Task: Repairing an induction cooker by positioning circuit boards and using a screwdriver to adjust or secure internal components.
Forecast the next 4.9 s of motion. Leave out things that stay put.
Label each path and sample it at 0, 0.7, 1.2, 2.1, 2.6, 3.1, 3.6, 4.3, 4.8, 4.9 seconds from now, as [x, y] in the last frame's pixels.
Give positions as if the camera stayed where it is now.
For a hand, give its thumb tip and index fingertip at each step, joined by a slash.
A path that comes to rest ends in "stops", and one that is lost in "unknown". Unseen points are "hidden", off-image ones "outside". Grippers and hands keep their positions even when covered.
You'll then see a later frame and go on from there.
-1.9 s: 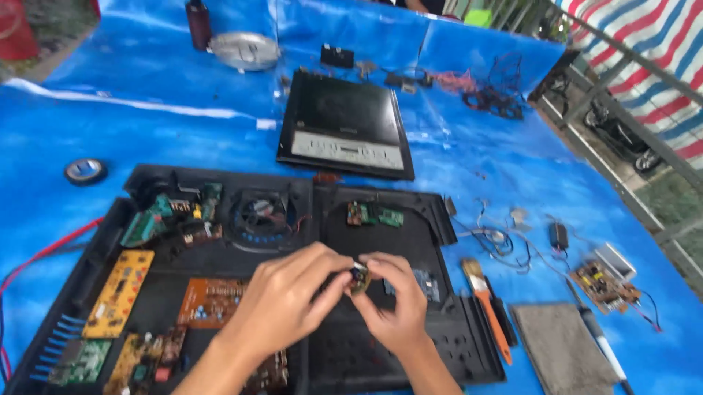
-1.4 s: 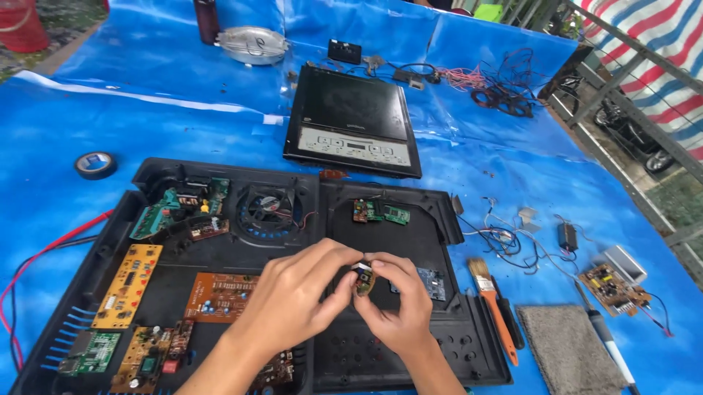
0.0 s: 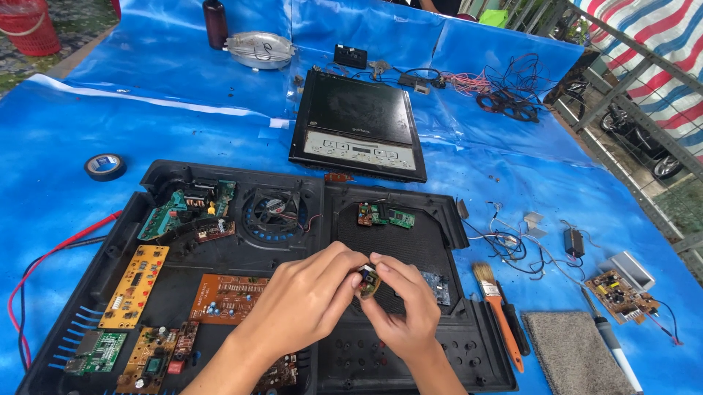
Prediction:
small round circuit board: [369, 281] [376, 283] [380, 278] [383, 278] [377, 286] [379, 283] [384, 287] [386, 289] [384, 280] [384, 277]
left hand: [356, 275]/[365, 264] [362, 281]/[360, 272] [362, 281]/[375, 259] [365, 284]/[377, 259] [366, 292]/[365, 271] [366, 293]/[362, 273] [374, 302]/[370, 270] [370, 300]/[371, 277] [373, 290]/[371, 272] [373, 290]/[369, 267]
right hand: [363, 291]/[379, 268] [364, 297]/[393, 264] [371, 296]/[390, 258] [377, 296]/[389, 256] [374, 306]/[385, 263] [379, 303]/[384, 262] [393, 301]/[385, 262] [392, 310]/[387, 263] [391, 302]/[380, 257] [392, 295]/[380, 251]

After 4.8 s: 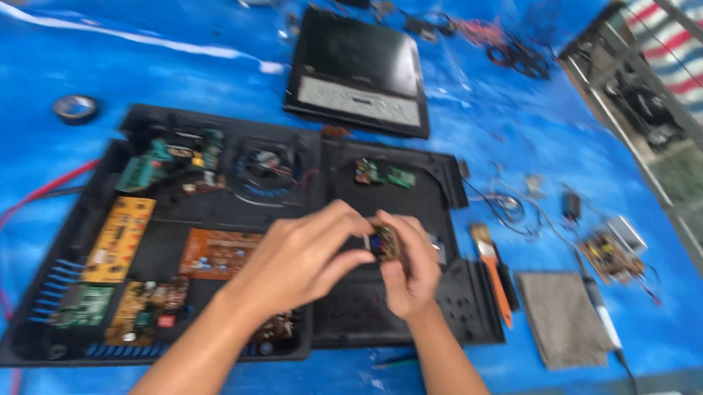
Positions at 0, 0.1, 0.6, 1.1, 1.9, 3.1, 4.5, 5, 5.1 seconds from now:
small round circuit board: [382, 242] [383, 239] [389, 233] [383, 232] [380, 219] [373, 231] stops
left hand: [371, 252]/[369, 233] [370, 252]/[367, 228] [340, 225]/[356, 221] [377, 258]/[375, 212] [366, 233]/[373, 210] [351, 237]/[370, 222] stops
right hand: [390, 265]/[379, 217] [391, 258]/[379, 211] [404, 245]/[381, 211] [386, 251]/[392, 212] [389, 233]/[390, 208] [382, 241]/[385, 223] stops

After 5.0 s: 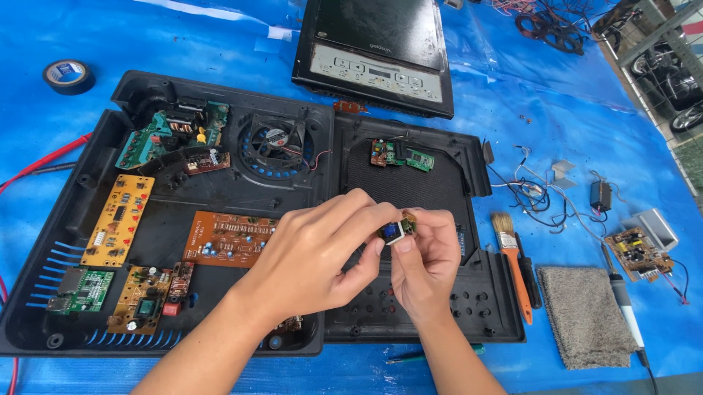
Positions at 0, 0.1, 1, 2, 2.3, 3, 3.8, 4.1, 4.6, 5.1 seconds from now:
small round circuit board: [397, 227] [396, 227] [395, 229] [395, 228] [395, 228] [394, 229] [395, 229] [393, 227] [385, 220] [383, 221]
left hand: [374, 234]/[393, 218] [373, 234]/[392, 218] [369, 235]/[392, 219] [370, 235]/[392, 219] [374, 235]/[391, 219] [368, 235]/[390, 219] [369, 235]/[391, 219] [372, 238]/[389, 218] [375, 231]/[377, 207] [378, 232]/[377, 208]
right hand: [403, 240]/[410, 219] [404, 241]/[411, 218] [403, 241]/[412, 221] [402, 241]/[411, 222] [402, 241]/[412, 222] [402, 241]/[411, 222] [403, 241]/[411, 221] [403, 240]/[409, 219] [401, 237]/[398, 211] [407, 229]/[396, 208]

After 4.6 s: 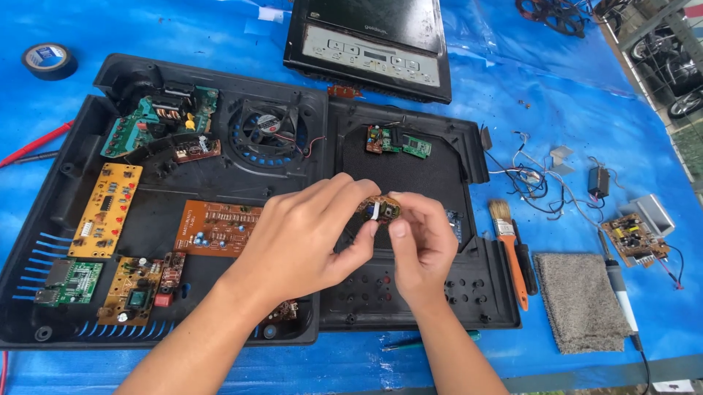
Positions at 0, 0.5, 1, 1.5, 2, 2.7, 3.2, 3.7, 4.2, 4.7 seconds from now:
small round circuit board: [381, 208] [379, 209] [365, 200] [370, 203] [316, 197] [323, 199] [325, 193] [328, 190] [329, 188] [326, 184]
teal screwdriver: [420, 342] [420, 342] [420, 342] [437, 371] [438, 201] [432, 237] [427, 234] [431, 231] [421, 218] [411, 212]
left hand: [370, 220]/[372, 194] [373, 220]/[373, 195] [374, 213]/[368, 188] [380, 220]/[375, 187] [323, 221]/[328, 186] [334, 222]/[334, 184] [320, 204]/[339, 182] [314, 205]/[328, 173] [319, 209]/[323, 178] [317, 205]/[325, 171]
right hand: [397, 225]/[394, 199] [403, 217]/[393, 196] [428, 245]/[424, 246] [436, 372]/[428, 355] [432, 210]/[438, 172] [470, 251]/[460, 229] [455, 246]/[471, 219] [455, 238]/[475, 218] [458, 218]/[461, 205] [438, 214]/[440, 200]

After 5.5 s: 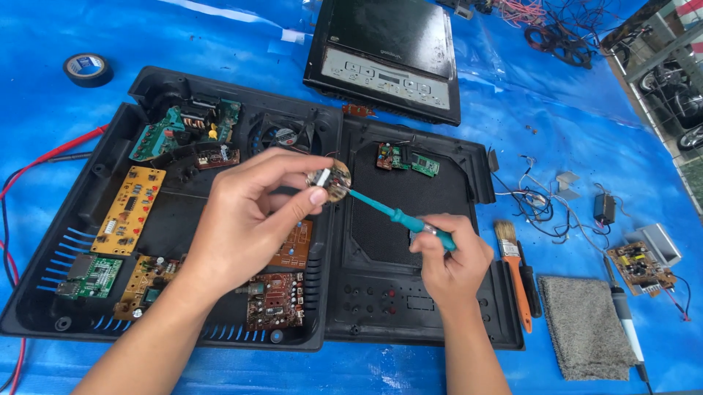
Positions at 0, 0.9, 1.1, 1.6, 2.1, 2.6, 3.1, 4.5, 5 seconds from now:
small round circuit board: [331, 180] [329, 182] [335, 184] [331, 184] [325, 175] [329, 193] [341, 237] [347, 252] [337, 257]
teal screwdriver: [402, 218] [402, 222] [402, 222] [404, 216] [398, 221] [442, 224] [409, 241] [399, 265] [384, 275]
left hand: [322, 194]/[333, 166] [322, 195]/[334, 170] [327, 199]/[340, 171] [323, 196]/[337, 170] [317, 187]/[329, 165] [318, 195]/[335, 179] [328, 219]/[351, 228] [287, 267]/[274, 243] [248, 304]/[246, 286]
right hand: [424, 237]/[417, 230] [408, 242]/[420, 221] [424, 238]/[412, 240] [413, 230]/[427, 222] [409, 238]/[424, 231] [481, 234]/[465, 226] [376, 244]/[374, 225] [345, 276]/[357, 233] [336, 272]/[347, 237]

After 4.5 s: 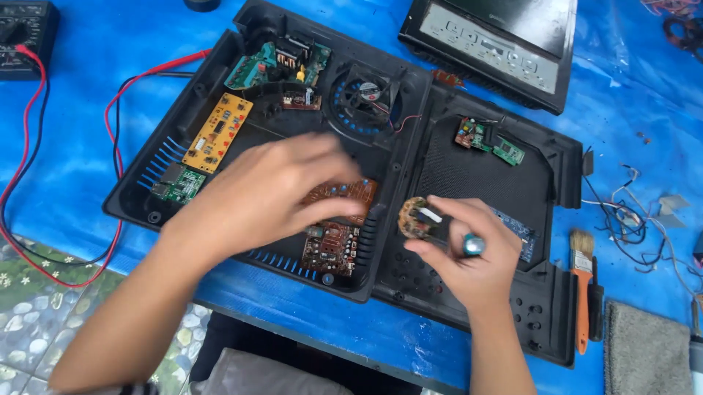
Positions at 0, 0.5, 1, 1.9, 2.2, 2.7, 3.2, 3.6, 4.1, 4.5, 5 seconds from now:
teal screwdriver: [471, 244] [449, 251] [448, 249] [450, 249] [452, 251] [453, 251] [457, 250] [457, 250] [458, 250] [456, 251] [450, 250]
left hand: [360, 216]/[350, 190] [308, 244]/[309, 227] [303, 239]/[314, 225] [303, 236]/[314, 230] [296, 230]/[303, 229] [299, 227]/[305, 230] [302, 226]/[300, 235] [297, 225]/[294, 231] [295, 233]/[303, 228] [296, 232]/[302, 229] [350, 228]/[353, 215]
right hand: [410, 241]/[433, 201] [399, 235]/[420, 203] [398, 238]/[420, 206] [398, 237]/[421, 206] [399, 236]/[421, 206] [399, 235]/[422, 205] stops

